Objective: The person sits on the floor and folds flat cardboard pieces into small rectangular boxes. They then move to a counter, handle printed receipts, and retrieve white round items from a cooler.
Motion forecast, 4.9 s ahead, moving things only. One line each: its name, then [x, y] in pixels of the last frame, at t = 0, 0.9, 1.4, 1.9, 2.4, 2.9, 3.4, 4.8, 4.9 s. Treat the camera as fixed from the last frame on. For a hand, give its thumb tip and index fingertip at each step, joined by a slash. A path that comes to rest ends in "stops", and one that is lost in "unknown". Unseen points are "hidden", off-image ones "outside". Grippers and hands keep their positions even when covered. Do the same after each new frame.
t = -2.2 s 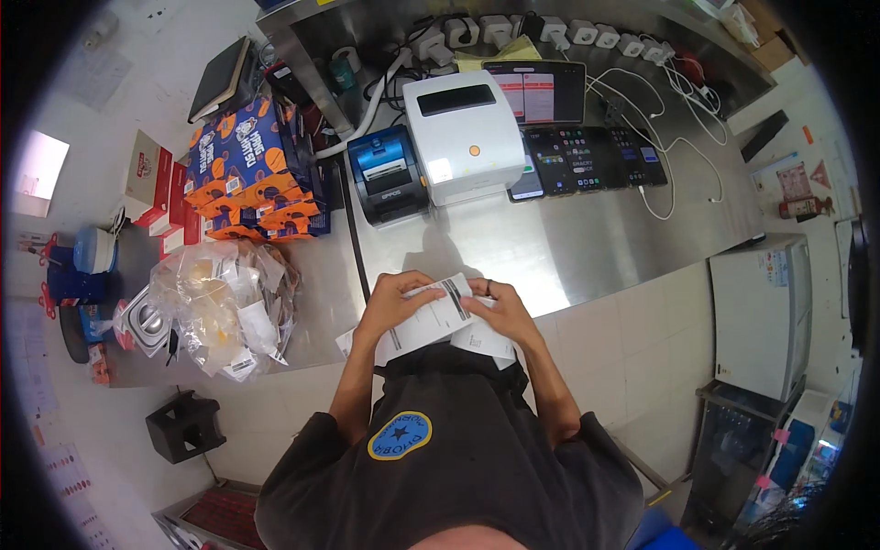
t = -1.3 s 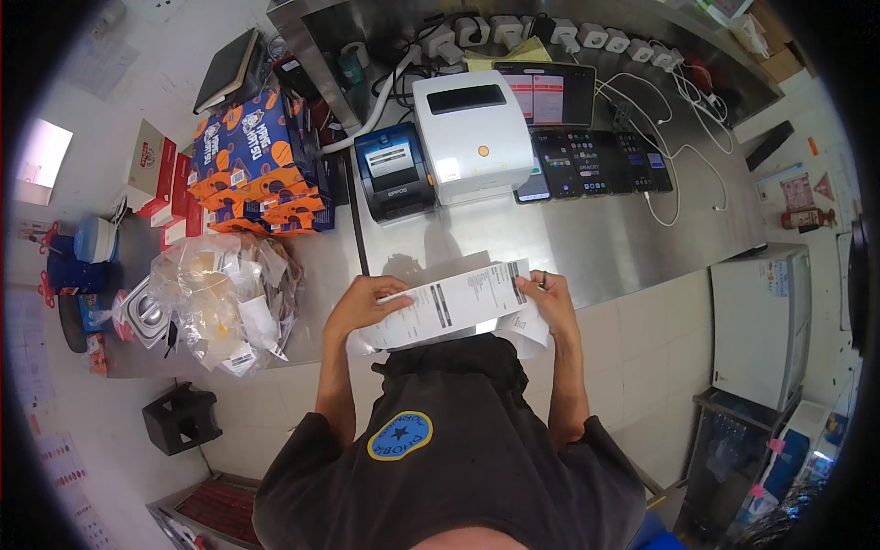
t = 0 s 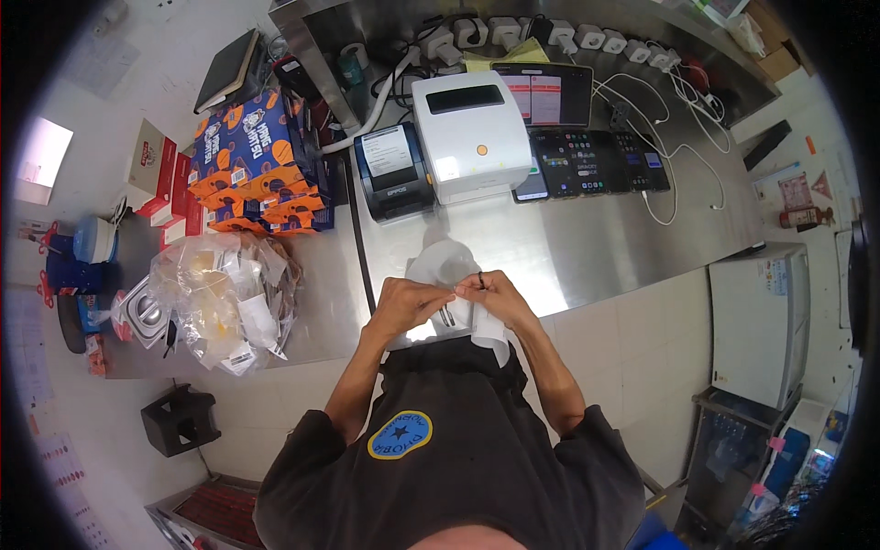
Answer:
printed order receipt: [429, 322] [388, 294] [419, 313] [387, 315] [391, 308] [411, 317] [395, 317] [285, 453] [268, 446]
long receipt strip with QR code: [481, 319] [544, 292] [490, 287] [490, 279] [463, 270] [465, 334] [471, 316] [252, 339] [245, 344]
left hand: [447, 299]/[446, 295] [385, 276]/[381, 272] [422, 299]/[421, 290] [399, 293]/[393, 287] [415, 278]/[409, 273] [436, 293]/[433, 288] [417, 294]/[417, 286] [291, 423]/[271, 397] [278, 415]/[250, 383]
right hand: [459, 292]/[457, 292] [554, 269]/[553, 270] [502, 269]/[497, 270] [545, 268]/[545, 264] [485, 309]/[473, 295] [446, 288]/[444, 288] [483, 307]/[488, 307] [245, 308]/[251, 315] [237, 309]/[243, 314]

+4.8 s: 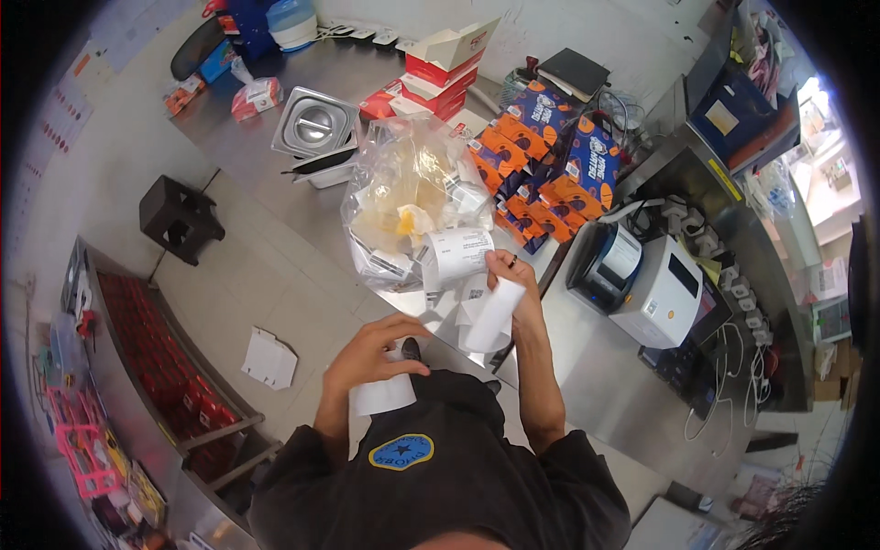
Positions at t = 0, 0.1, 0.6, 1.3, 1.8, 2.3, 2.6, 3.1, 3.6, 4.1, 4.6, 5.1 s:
printed order receipt: [382, 390] [380, 372] [328, 278] [325, 273] [328, 268] [320, 266] [311, 268] [317, 260] [322, 254] [402, 298] [497, 360] [546, 456]
second printed order receipt: hidden hidden hidden hidden hidden hidden hidden hidden hidden [495, 282] [479, 427] [526, 500]
long receipt strip with QR code: [474, 279] [458, 275] [444, 250] [429, 230] [423, 205] [413, 179] [423, 172] [418, 191] [399, 182] [399, 182] hidden hidden
left hand: [424, 373]/[426, 334] [433, 358]/[428, 307] [329, 272]/[328, 264] [322, 268]/[322, 261] [325, 264]/[324, 257] [318, 262]/[318, 254] [309, 265]/[309, 257] [316, 255]/[316, 250] [320, 249]/[320, 242] [397, 267]/[395, 250] [487, 358]/[510, 314] [517, 476]/[565, 437]
right hand: [491, 252]/[480, 260] [481, 244]/[470, 250] [479, 229]/[467, 236] [455, 213]/[435, 217] [443, 222]/[445, 218] [417, 198]/[421, 189] [419, 190]/[436, 176] [408, 216]/[423, 195] [373, 220]/[380, 193] [510, 284]/[511, 267] [503, 378]/[496, 364] [556, 466]/[551, 459]

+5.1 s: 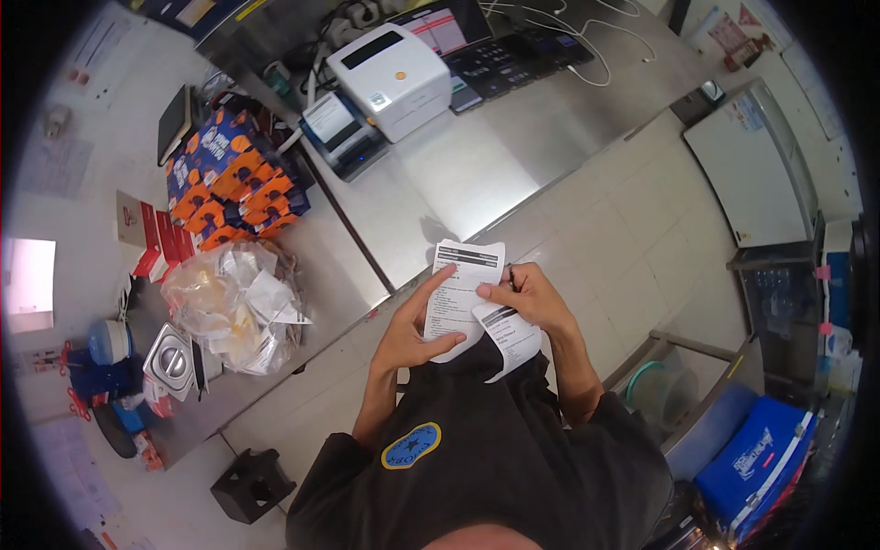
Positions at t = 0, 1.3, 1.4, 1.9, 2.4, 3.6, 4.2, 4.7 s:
printed order receipt: [461, 296] [562, 247] [558, 246] [560, 251] [546, 248] [516, 306] [403, 268] [391, 251]
second printed order receipt: [510, 337] [653, 507] [646, 508] [628, 525] [622, 525] [519, 299] [414, 277] [379, 251]
left hand: [463, 340]/[447, 265] [553, 286]/[549, 195] [550, 284]/[548, 194] [544, 288]/[553, 198] [533, 288]/[541, 198] [517, 323]/[519, 310] [396, 275]/[397, 266] [382, 249]/[382, 246]
right hand: [482, 287]/[477, 285] outside outside unknown

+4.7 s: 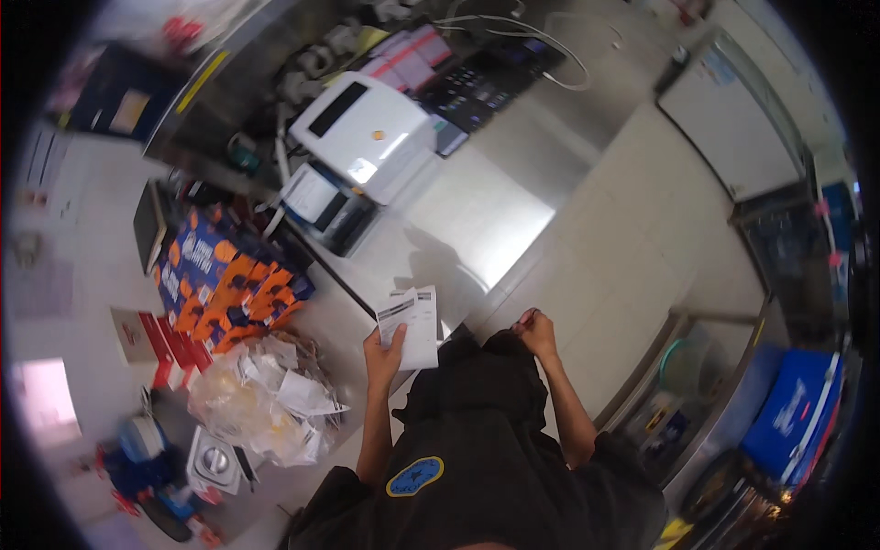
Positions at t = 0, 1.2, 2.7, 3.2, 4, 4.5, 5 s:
printed order receipt: [411, 324] [575, 361] [496, 285] hidden hidden [622, 483] [631, 518]
second printed order receipt: [399, 327] [569, 373] hidden hidden hidden hidden hidden
red and white takeaway box: hidden hidden [510, 239] [488, 288] [539, 323] [661, 473] [657, 529]
red and white takeaway box: hidden hidden [509, 206] [523, 183] [613, 367] [603, 546] outside
left hand: [402, 326]/[400, 320] [570, 384]/[581, 349] [477, 256]/[487, 263] [489, 303]/[483, 305] [523, 334]/[519, 335] [650, 478]/[637, 471] [645, 518]/[636, 512]
right hand: [515, 321]/[520, 323] [572, 378]/[571, 376] [507, 249]/[517, 241] [519, 177]/[535, 190] [604, 394]/[600, 396] outside [609, 547]/[606, 547]

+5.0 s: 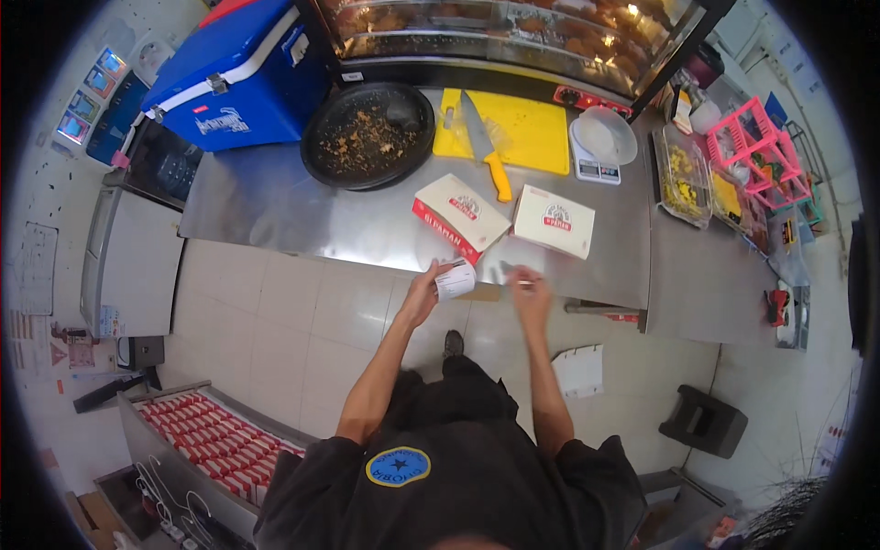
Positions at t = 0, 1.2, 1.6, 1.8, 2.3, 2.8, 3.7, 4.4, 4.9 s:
printed order receipt: [455, 279] [355, 296] [347, 304] [342, 303] [380, 348] [379, 402] [355, 392] [469, 267] [451, 195]
second printed order receipt: hidden [382, 331] [390, 313] [371, 327] [401, 357] [391, 408] [370, 400] [481, 294] [458, 229]
red and white takeaway box: hidden hidden hidden hidden [343, 525] [377, 518] [356, 492] [358, 214] [362, 165]
left hand: [441, 266]/[451, 265] [356, 336]/[337, 292] [326, 329]/[331, 291] [337, 340]/[326, 306] [335, 487]/[341, 480] [373, 526]/[379, 514] [364, 490]/[363, 475] [369, 232]/[385, 238] [360, 213]/[348, 211]
right hand: [515, 274]/[523, 267] [397, 311]/[396, 309] [404, 298]/[400, 296] [374, 310]/[374, 304] [389, 344]/[388, 339] [379, 396]/[381, 392] [360, 388]/[364, 386] [488, 281]/[485, 276] [467, 216]/[465, 211]

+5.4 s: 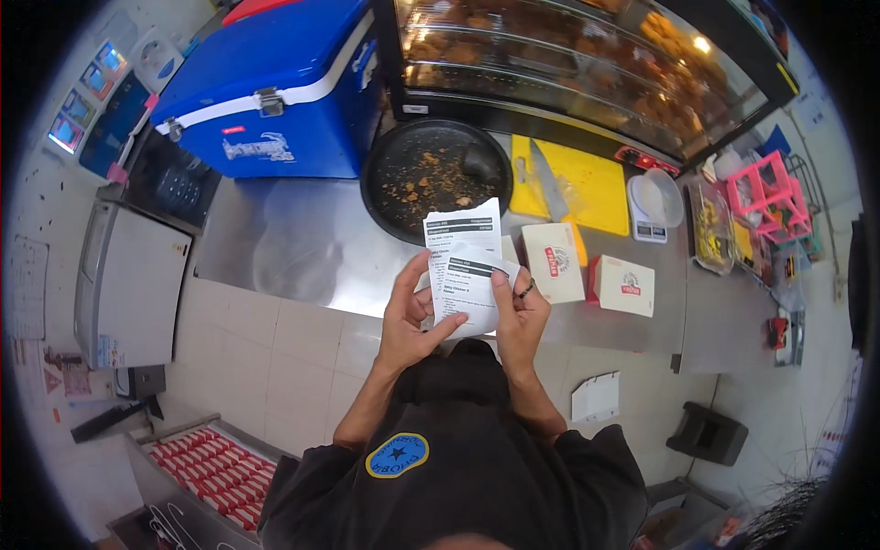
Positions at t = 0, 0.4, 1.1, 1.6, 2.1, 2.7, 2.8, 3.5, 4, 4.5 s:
printed order receipt: [462, 242] [406, 215] [383, 192] [305, 170] [178, 178] [149, 16] [156, 7] hidden hidden hidden
second printed order receipt: [474, 291] [437, 260] [434, 217] [334, 198] [181, 187] hidden hidden hidden hidden hidden
blue cooler lid: [264, 52] [264, 52] [264, 52] [264, 52] [257, 59] [259, 13] [278, 1] outside outside outside
white wrapped rice ball: hidden hidden hidden hidden hidden [262, 63] [262, 63] [319, 99] [299, 124] [300, 110]
left hand: [465, 323]/[429, 252] [433, 303]/[390, 228] [408, 257]/[353, 191] [302, 232]/[282, 172] [175, 186]/[160, 174] [154, 20]/[150, 9] [159, 6]/outside outside stops
right hand: [497, 277]/[491, 279] [462, 243]/[455, 239] [452, 203]/[445, 197] [347, 184]/[346, 185] [281, 102]/[273, 71] [270, 10]/[264, 4] [276, 38]/[270, 35] [318, 103]/[321, 91] [282, 131]/[305, 111] [299, 116]/[297, 101]

